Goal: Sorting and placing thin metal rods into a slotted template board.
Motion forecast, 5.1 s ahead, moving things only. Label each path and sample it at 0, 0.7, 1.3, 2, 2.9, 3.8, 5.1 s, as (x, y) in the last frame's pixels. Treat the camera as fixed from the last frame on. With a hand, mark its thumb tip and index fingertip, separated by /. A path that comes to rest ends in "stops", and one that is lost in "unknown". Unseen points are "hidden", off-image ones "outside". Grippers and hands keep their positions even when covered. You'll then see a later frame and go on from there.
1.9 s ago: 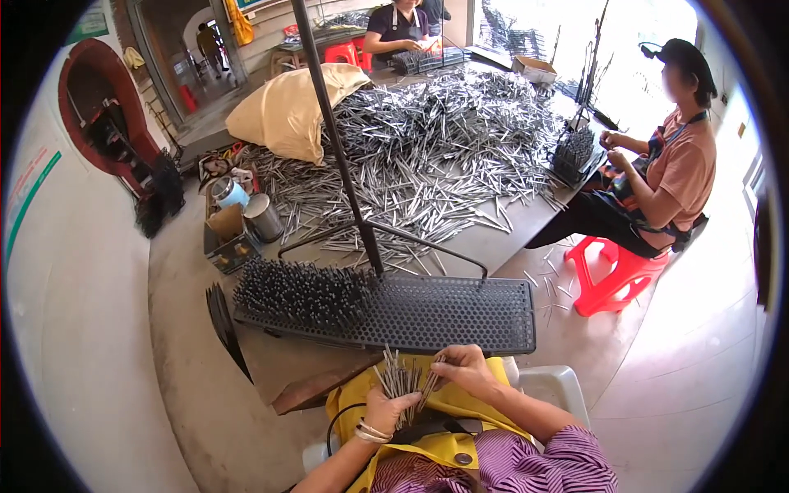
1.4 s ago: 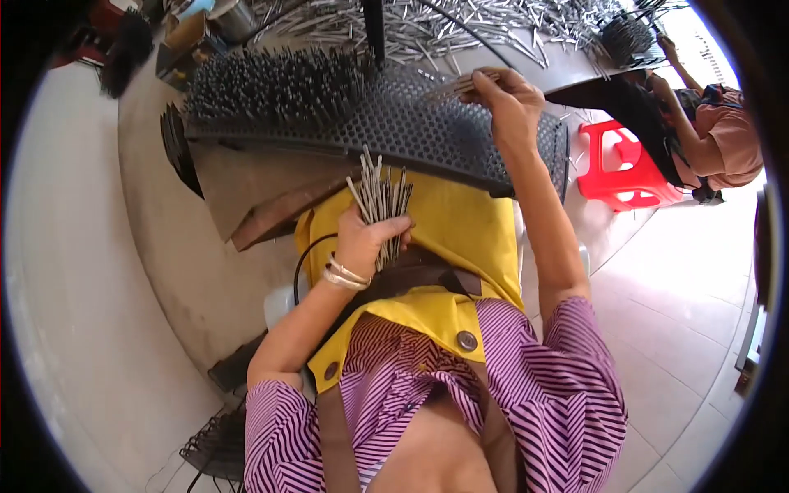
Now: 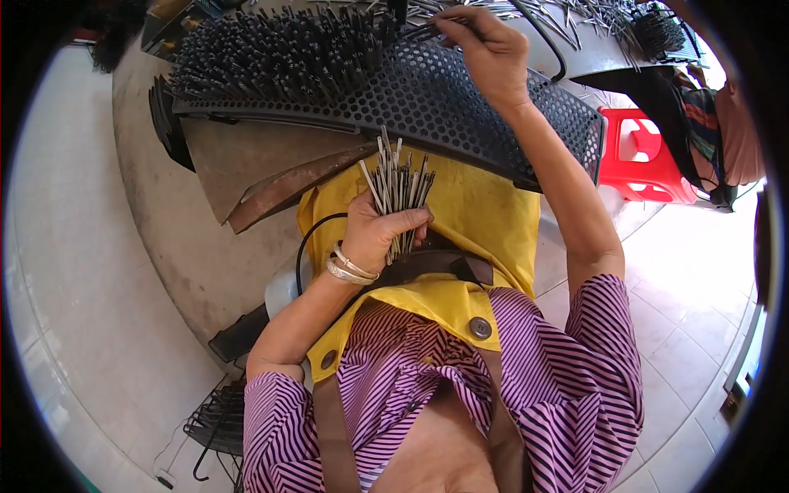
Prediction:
small bunch of thin metal rods: hidden hidden hidden (425, 174) (427, 174) (502, 49) (463, 34)
right hand: (445, 25)/(441, 21) (408, 4)/(415, 3) (415, 15)/(429, 16) (422, 172)/(425, 161) (426, 166)/(429, 128) (522, 43)/(520, 37) (482, 34)/(471, 23)

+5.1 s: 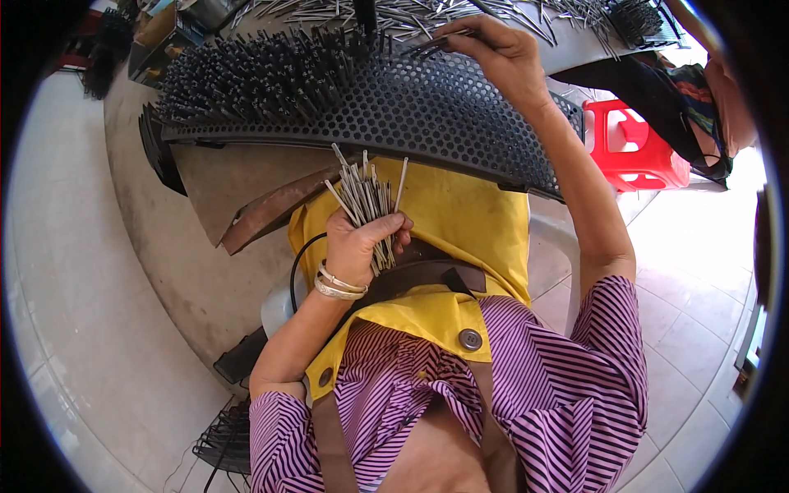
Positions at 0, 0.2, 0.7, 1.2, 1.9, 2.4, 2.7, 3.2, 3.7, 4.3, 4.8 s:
large bundle of thin metal rods: (372, 208) (372, 208) (368, 208) (366, 209) (368, 206) (375, 205) (369, 205) (366, 208) (357, 209) stops
small bunch of thin metal rods: (438, 43) (441, 43) (408, 44) (408, 45) hidden hidden hidden hidden hidden hidden hidden
small bunch of thin metal rods: hidden hidden hidden hidden hidden (426, 174) (427, 168) (459, 101) (405, 37) hidden hidden
right hand: (456, 41)/(445, 31) (461, 40)/(451, 29) (418, 32)/(420, 28) (421, 25)/(418, 18) (407, 179)/(402, 166) (414, 172)/(411, 166) (430, 142)/(424, 134) (483, 80)/(471, 69) (417, 22)/(417, 8) (398, 24)/(406, 28) (395, 131)/(392, 125)

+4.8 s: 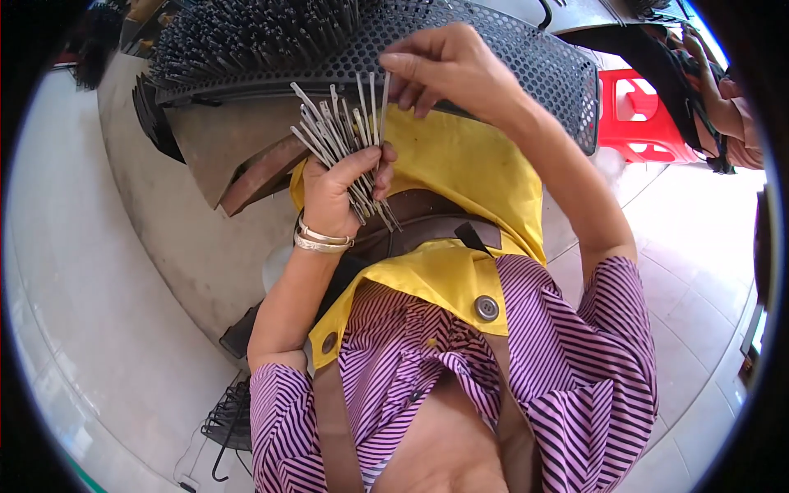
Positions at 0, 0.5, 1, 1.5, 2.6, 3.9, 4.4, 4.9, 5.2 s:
large bundle of thin metal rods: (349, 148) (351, 154) (350, 157) (349, 158) (350, 154) (349, 156) (353, 160) stops
small bunch of thin metal rods: hidden (391, 122) (447, 8) outside outside outside outside outside outside
left hand: (372, 149)/(379, 146) (375, 164)/(388, 150) (372, 159)/(383, 157) (372, 162)/(382, 153) (373, 157)/(384, 155) (374, 161)/(381, 156) (377, 164)/(384, 157) (380, 162)/(387, 157) (384, 166)/(393, 162)
right hand: (389, 68)/(386, 67) (386, 100)/(378, 92) outside outside outside outside outside outside outside

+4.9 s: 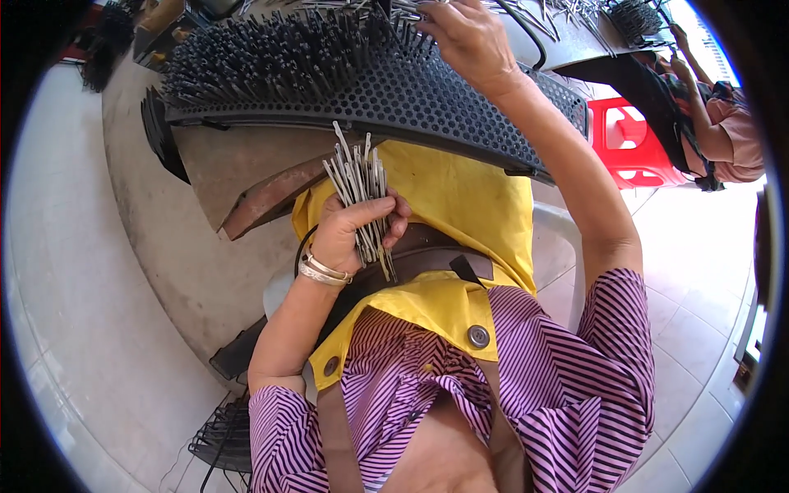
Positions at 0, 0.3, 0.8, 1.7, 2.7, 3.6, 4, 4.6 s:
large bundle of thin metal rods: (362, 196) (365, 199) (366, 198) (367, 199) (381, 231) (299, 200) (320, 184) (352, 173)
small bunch of thin metal rods: (413, 33) (399, 30) (394, 27) hidden hidden hidden hidden hidden
left hand: (385, 200)/(392, 196) (389, 204)/(396, 201) (390, 205)/(396, 203) (400, 208)/(405, 197) (407, 241)/(407, 236) (316, 180)/(321, 187) (340, 172)/(344, 179) (377, 170)/(381, 168)
right hand: (428, 30)/(434, 20) (401, 0)/outside (399, 1)/(408, 1) (386, 187)/(387, 190) (434, 14)/outside unknown

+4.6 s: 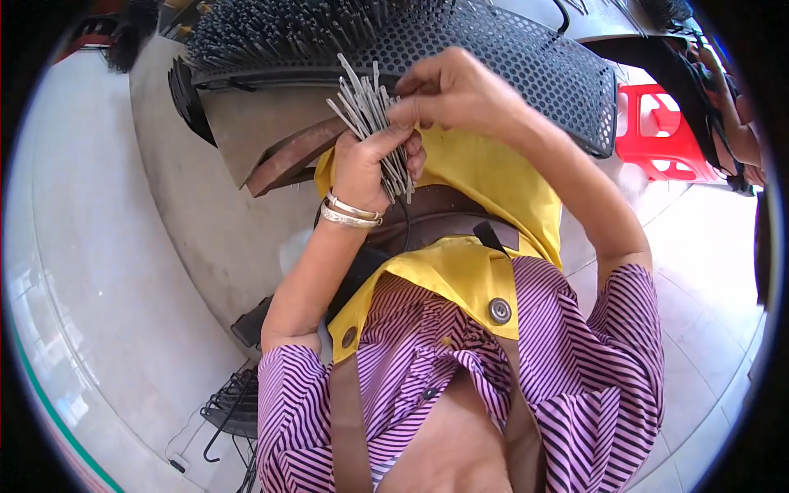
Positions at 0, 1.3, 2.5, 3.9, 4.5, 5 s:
large bundle of thin metal rods: (377, 126) (405, 181) (397, 186) (339, 160) (389, 149) (368, 146)
left hand: (404, 123)/(408, 122) (429, 191)/(436, 188) (422, 188)/(424, 190) (352, 142)/(360, 138) (418, 155)/(423, 152) (402, 141)/(406, 142)
right hand: (398, 106)/(403, 95) (439, 174)/(439, 178) outside (477, 174)/(473, 164) (427, 153)/(423, 144) (503, 52)/(494, 51)

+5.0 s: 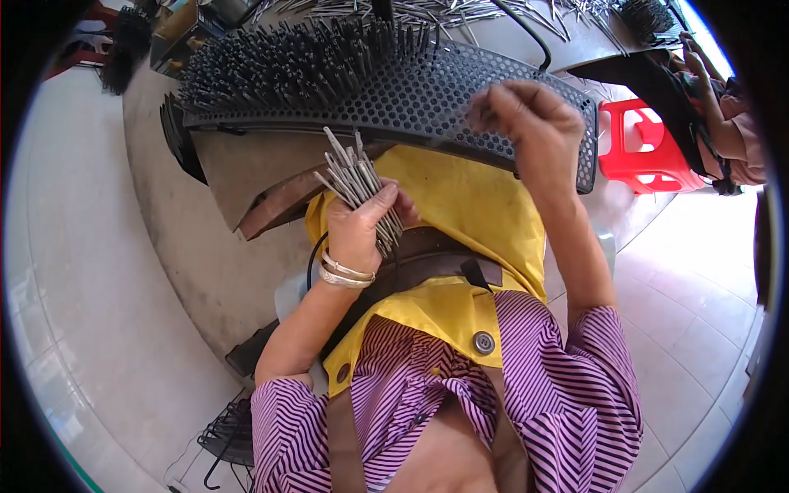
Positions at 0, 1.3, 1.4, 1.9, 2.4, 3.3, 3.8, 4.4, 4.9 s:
large bundle of thin metal rods: (362, 192) (381, 201) (379, 201) (381, 199) (386, 199) (381, 197) (370, 197) stops
small bunch of thin metal rods: (456, 126) (409, 38) (403, 41) hidden hidden hidden hidden hidden hidden
small bunch of thin metal rods: hidden hidden hidden hidden (413, 192) (433, 183) (465, 48) (436, 40) (439, 40)
left hand: (394, 188)/(397, 187) (410, 205)/(411, 207) (410, 205)/(411, 207) (414, 205)/(415, 203) (419, 209)/(423, 205) (411, 201)/(416, 197) (396, 197)/(400, 199) stops
right hand: (487, 100)/(479, 99) (415, 19)/(423, 18) (412, 22)/(424, 25) (392, 27)/(411, 27) (409, 193)/(405, 185) (437, 161)/(434, 147) (486, 34)/(484, 26) (453, 30)/(451, 18) (454, 29)/(453, 20)

